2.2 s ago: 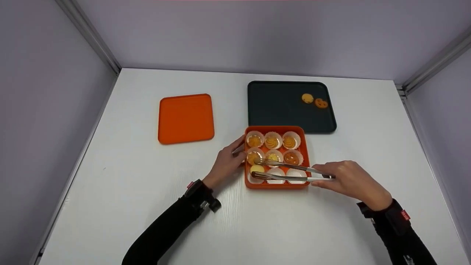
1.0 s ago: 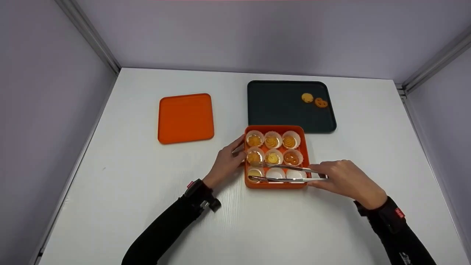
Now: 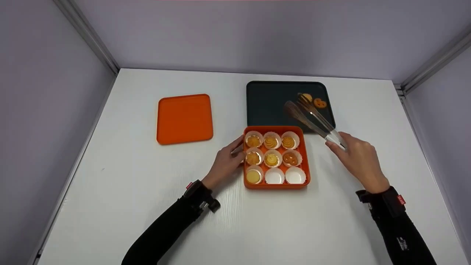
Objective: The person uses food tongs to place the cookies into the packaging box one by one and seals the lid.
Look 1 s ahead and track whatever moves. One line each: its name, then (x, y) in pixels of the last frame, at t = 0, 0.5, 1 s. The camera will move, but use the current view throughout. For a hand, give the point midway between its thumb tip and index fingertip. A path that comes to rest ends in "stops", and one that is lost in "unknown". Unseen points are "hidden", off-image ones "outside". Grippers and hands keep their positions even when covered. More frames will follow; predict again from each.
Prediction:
metal food tongs: (320, 125) (331, 117) (330, 113)
right hand: (331, 139) (341, 129) (338, 124)

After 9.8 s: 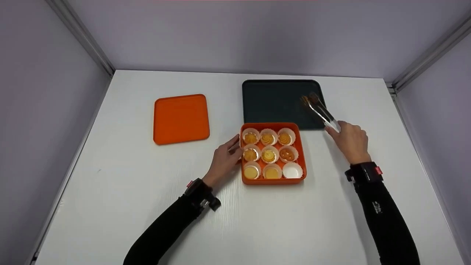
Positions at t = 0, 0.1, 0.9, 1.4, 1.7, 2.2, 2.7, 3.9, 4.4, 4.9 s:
metal food tongs: (325, 116) (324, 116) (327, 119) (327, 125) (328, 129) (331, 137) (330, 156) (331, 168) stops
brown pretzel-shaped cookie: (308, 100) (308, 100) (306, 104) (302, 107) (301, 111) (299, 122) (293, 144) (293, 166) (291, 169) (290, 172)
right hand: (332, 126) (332, 126) (337, 128) (339, 135) (341, 140) (346, 149) (345, 164) (349, 174) (346, 174) (345, 175)

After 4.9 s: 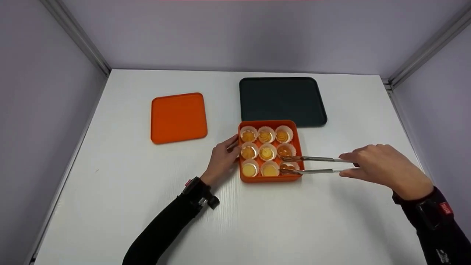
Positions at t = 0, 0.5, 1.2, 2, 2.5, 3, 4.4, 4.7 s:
metal food tongs: (325, 165) (322, 147) (336, 127) (353, 135) (353, 136) (353, 138) (354, 142) (354, 142)
left hand: (239, 140) (239, 139) (239, 140) (239, 140) (239, 140) (239, 140) (185, 113) (161, 113)
right hand: (342, 171) (337, 158) (344, 142) (361, 141) (358, 146) (357, 149) (314, 145) (313, 147)

